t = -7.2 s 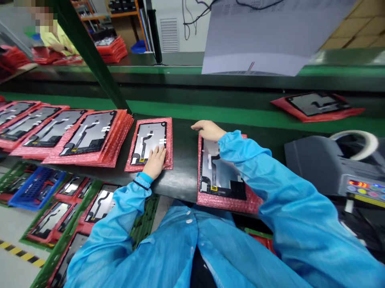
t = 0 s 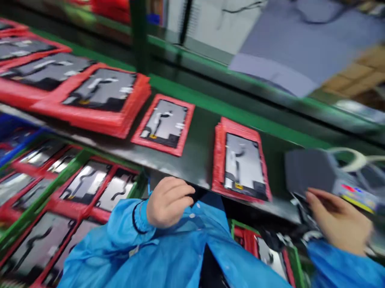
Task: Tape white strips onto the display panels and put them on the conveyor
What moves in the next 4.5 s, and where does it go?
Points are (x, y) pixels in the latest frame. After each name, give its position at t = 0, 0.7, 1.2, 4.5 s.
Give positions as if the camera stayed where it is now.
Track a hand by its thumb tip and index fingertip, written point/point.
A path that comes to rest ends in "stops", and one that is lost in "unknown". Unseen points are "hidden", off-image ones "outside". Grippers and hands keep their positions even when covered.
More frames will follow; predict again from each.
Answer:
white tape strip: hidden (344, 202) (267, 153) (248, 149)
left hand: (181, 202)/(191, 202) (236, 151)/(246, 151) (231, 166)/(241, 156) (238, 167)/(243, 158)
right hand: (308, 191)/(310, 195) (362, 207)/(340, 211) (266, 153)/(265, 158) (182, 172)/(182, 169)

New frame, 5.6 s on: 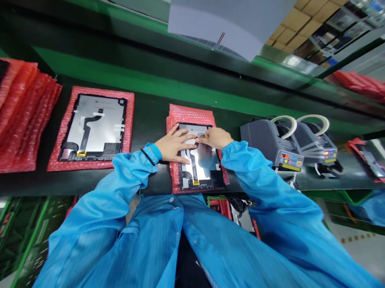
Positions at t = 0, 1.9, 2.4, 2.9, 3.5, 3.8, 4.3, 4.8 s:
white tape strip: hidden hidden hidden (273, 173) (284, 175) (234, 158) (219, 151) (215, 156)
white tape strip: hidden hidden hidden hidden (312, 189) (261, 149) (250, 138) (234, 141)

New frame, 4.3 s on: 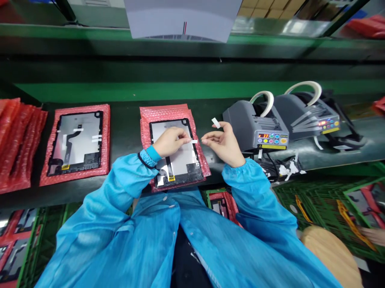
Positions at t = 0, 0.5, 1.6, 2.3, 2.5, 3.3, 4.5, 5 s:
display panel on red bubble wrap: (176, 153) (176, 153) (176, 153) (176, 153) (176, 153) (176, 153) (176, 151) (146, 158)
white tape strip: hidden hidden hidden hidden hidden (168, 136) (167, 138) (123, 131)
white tape strip: (194, 142) (193, 148) hidden hidden (189, 150) (189, 150) (190, 146) (146, 138)
white tape strip: (216, 122) (207, 129) (199, 137) (192, 144) (191, 144) (188, 146) (189, 142) (146, 135)
left hand: (189, 140)/(186, 143) (189, 144)/(186, 149) (191, 136)/(190, 137) (188, 141)/(184, 146) (188, 142)/(184, 147) (160, 135)/(156, 134) (155, 157)/(154, 155) (141, 152)/(131, 164)
right hand: (199, 142)/(212, 129) (196, 146)/(206, 134) (199, 143)/(200, 141) (195, 143)/(196, 145) (194, 144)/(196, 146) (192, 137)/(199, 143) unknown

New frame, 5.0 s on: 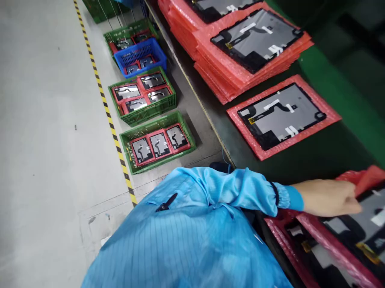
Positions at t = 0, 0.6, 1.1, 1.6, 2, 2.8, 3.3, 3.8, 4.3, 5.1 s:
display panel on red bubble wrap: (368, 228) (311, 107) (283, 115) (289, 111) stops
white tape strip: (359, 162) (328, 94) (300, 102) (308, 104) stops
white tape strip: (361, 198) (326, 124) (288, 128) (302, 130) stops
white tape strip: (367, 195) (331, 121) (292, 126) (307, 128) stops
white tape strip: hidden hidden hidden outside outside outside (373, 227) (372, 226) (371, 229) hidden
left hand: (350, 205)/(340, 205) (275, 91)/(284, 86) (257, 98)/(260, 96) outside outside (367, 225)/(362, 225) (325, 225)/(349, 226) (325, 225)/(349, 226) (334, 226)/(360, 224) outside

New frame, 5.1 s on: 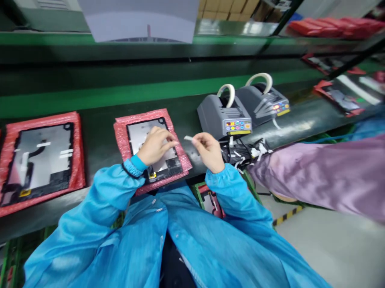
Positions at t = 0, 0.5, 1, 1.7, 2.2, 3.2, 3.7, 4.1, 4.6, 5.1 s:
white tape strip: (188, 138) (230, 141) (181, 142) (172, 146) (171, 147) (169, 146) (169, 146) (169, 146) (169, 146) (167, 151)
white tape strip: (231, 142) (252, 140) (196, 126) (179, 130) (177, 132) (172, 140) (170, 143) (172, 143) (169, 143) (168, 146)
left hand: (176, 142)/(172, 142) (177, 141)/(174, 140) (179, 141)/(175, 146) (167, 144)/(165, 148) (167, 146)/(165, 149) (166, 138)/(165, 143) (165, 141)/(164, 145) (165, 143)/(163, 142) (128, 142)/(124, 141) (127, 157)/(123, 157)
right hand: (197, 140)/(200, 142) (229, 142)/(247, 144) (184, 143)/(199, 132) (174, 144)/(183, 133) (174, 147)/(180, 135) (173, 139)/(177, 140) (172, 142)/(175, 143) (166, 145)/(177, 147) (173, 138)/(178, 141) (170, 137)/(174, 131)

